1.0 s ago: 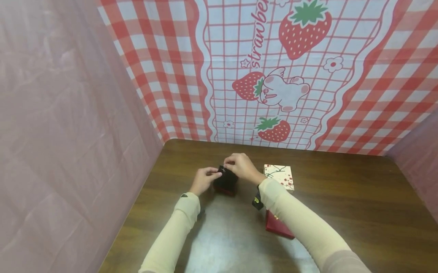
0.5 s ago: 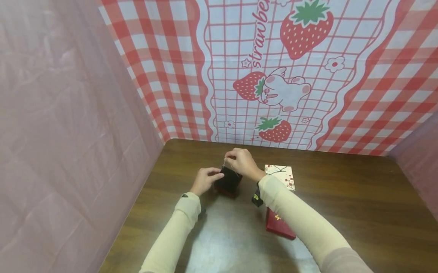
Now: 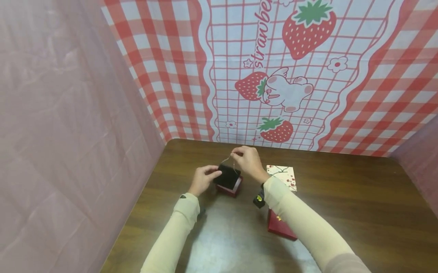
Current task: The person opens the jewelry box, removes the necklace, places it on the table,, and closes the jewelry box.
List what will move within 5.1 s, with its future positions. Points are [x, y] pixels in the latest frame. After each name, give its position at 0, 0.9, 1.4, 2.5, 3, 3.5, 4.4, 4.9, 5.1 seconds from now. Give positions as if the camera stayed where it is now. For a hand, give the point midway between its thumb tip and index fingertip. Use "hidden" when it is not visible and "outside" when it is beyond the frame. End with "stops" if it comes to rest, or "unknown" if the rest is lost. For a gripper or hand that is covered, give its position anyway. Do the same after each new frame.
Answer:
silver pendant necklace: [231, 159] [236, 159] [239, 157] [244, 153] [252, 147] [250, 153] [253, 150] stops
right hand: [235, 154] [240, 151] [244, 149] [252, 131] [261, 125] [258, 127] stops

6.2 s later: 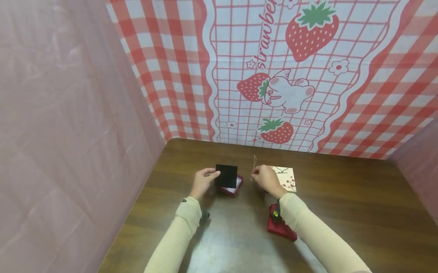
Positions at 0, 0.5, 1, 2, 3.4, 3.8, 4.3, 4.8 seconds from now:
silver pendant necklace: [254, 167] [254, 170] [253, 175] [253, 179] [255, 166] stops
right hand: [256, 175] [254, 188] [257, 196] [255, 202] [255, 190] [252, 186] [249, 176] [243, 177]

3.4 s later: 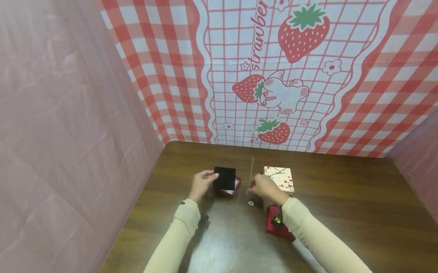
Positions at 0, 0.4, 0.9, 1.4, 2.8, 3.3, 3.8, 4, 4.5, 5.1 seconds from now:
right hand: [253, 191] [249, 186] [246, 177] [240, 178] [235, 178] [235, 180] stops

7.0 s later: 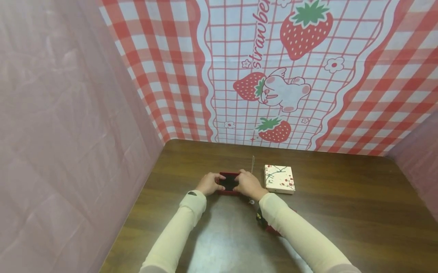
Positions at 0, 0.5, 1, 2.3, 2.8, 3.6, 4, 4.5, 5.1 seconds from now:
right hand: [238, 185] [238, 185] [238, 186] [238, 186] [238, 186] [238, 184] [239, 180] [244, 180] [257, 183]

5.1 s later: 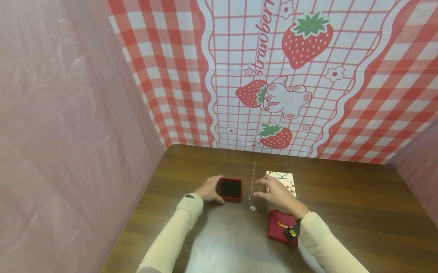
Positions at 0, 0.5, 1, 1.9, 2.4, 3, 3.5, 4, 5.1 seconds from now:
red jewelry box lid: [282, 227] [282, 227] [282, 227] [283, 225] [281, 225] [283, 226] [282, 225] [280, 221] [275, 205]
right hand: [258, 189] [269, 197] [278, 207] [283, 224] [283, 227] [284, 227] [284, 226] [282, 222] [279, 206]

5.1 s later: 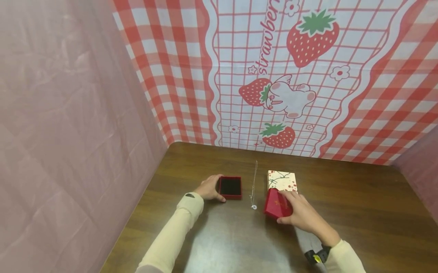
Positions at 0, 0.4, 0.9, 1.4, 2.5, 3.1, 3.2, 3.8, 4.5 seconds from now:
red jewelry box base: [231, 189] [231, 188] [231, 189] [231, 189] hidden [227, 193] [227, 195] [222, 192] [221, 193]
red jewelry box lid: [279, 205] [275, 196] [268, 186] [263, 180] [246, 176] [238, 181] [237, 182] [231, 185] [229, 184]
right hand: [281, 205] [278, 196] [271, 186] [266, 180] [249, 177] [241, 181] [240, 182] [235, 185] [233, 185]

